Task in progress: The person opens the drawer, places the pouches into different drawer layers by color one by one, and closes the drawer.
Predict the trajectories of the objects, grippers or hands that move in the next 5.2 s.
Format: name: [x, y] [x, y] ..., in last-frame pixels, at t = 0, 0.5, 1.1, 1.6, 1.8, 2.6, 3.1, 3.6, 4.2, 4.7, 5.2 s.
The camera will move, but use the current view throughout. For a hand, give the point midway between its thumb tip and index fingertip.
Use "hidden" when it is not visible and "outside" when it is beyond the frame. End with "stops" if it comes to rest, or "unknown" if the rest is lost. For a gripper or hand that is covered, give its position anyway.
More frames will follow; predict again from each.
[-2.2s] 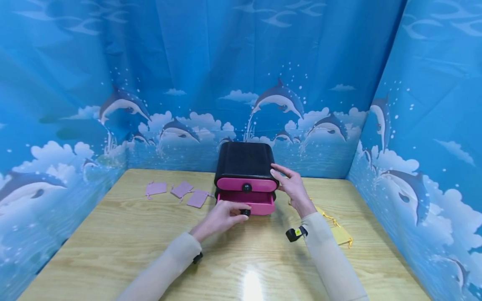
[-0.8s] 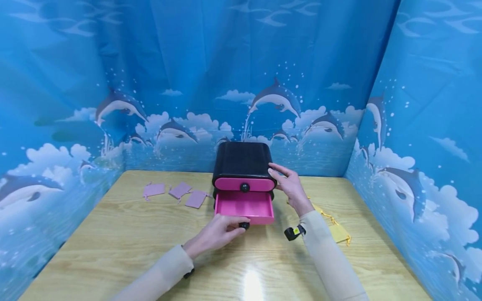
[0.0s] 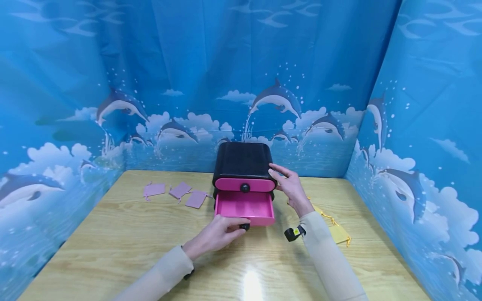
pink drawstring pouch: [197, 199] [197, 199] [197, 199] [197, 199] [197, 199] [197, 199] [197, 199] [197, 200] [197, 201] [197, 207] [196, 209]
left hand: [248, 228] [242, 226] [221, 208] [208, 197] [206, 194] [199, 187] [196, 188] [194, 192] [195, 195] [196, 201] [193, 202]

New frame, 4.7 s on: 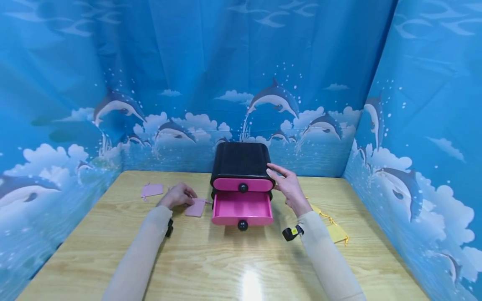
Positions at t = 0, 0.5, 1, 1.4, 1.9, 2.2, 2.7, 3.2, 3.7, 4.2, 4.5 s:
pink drawstring pouch: [195, 207] [194, 209] [191, 206] [193, 203] [200, 199] [208, 200] [222, 202] [228, 204] [233, 206] stops
left hand: [194, 201] [191, 202] [191, 194] [192, 191] [198, 187] [206, 187] [217, 191] [224, 195] [229, 200] [229, 200] [225, 196]

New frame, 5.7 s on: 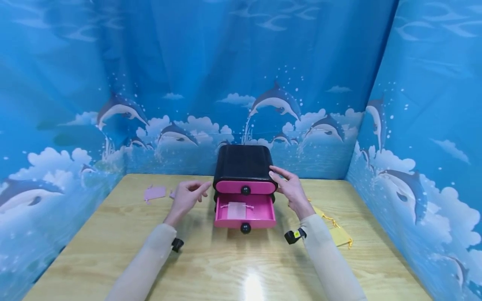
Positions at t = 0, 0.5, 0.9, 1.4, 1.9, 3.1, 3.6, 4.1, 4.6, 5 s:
pink drawstring pouch: [173, 194] [173, 194] [173, 194] [173, 194] [183, 194] [184, 204] [189, 205] [190, 201] [195, 200] [196, 204]
left hand: [208, 187] [193, 181] [185, 182] [178, 188] [178, 195] [178, 202] [183, 199] [188, 191] [193, 191] [196, 193]

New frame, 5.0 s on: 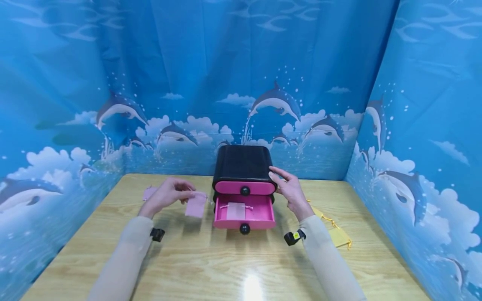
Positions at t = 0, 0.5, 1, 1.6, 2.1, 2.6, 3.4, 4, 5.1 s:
pink drawstring pouch: [196, 205] [203, 200] [210, 196] [223, 202] [235, 205] [238, 207] [243, 209] stops
left hand: [195, 193] [197, 189] [202, 186] [216, 192] [227, 197] [231, 199] [238, 204] [238, 203] [213, 188]

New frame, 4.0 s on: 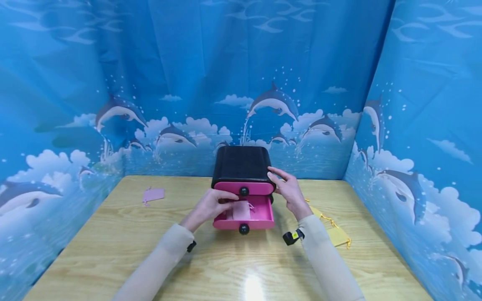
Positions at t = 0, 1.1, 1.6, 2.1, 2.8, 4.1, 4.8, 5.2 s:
pink drawstring pouch: [154, 195] [154, 195] [154, 195] [154, 195] hidden [153, 195] [158, 209] [158, 210]
left hand: [237, 204] [212, 188] [197, 186] [177, 182] [162, 183] [144, 197] [151, 204] [152, 205]

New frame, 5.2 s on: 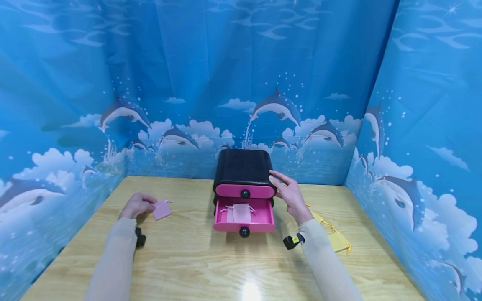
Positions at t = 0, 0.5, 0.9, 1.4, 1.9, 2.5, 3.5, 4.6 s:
pink drawstring pouch: [161, 210] [160, 209] [166, 207] [171, 202] [179, 202] [194, 198] [203, 200] [232, 204]
left hand: [153, 206] [155, 204] [160, 201] [166, 192] [175, 190] [186, 191] [194, 191] [224, 195]

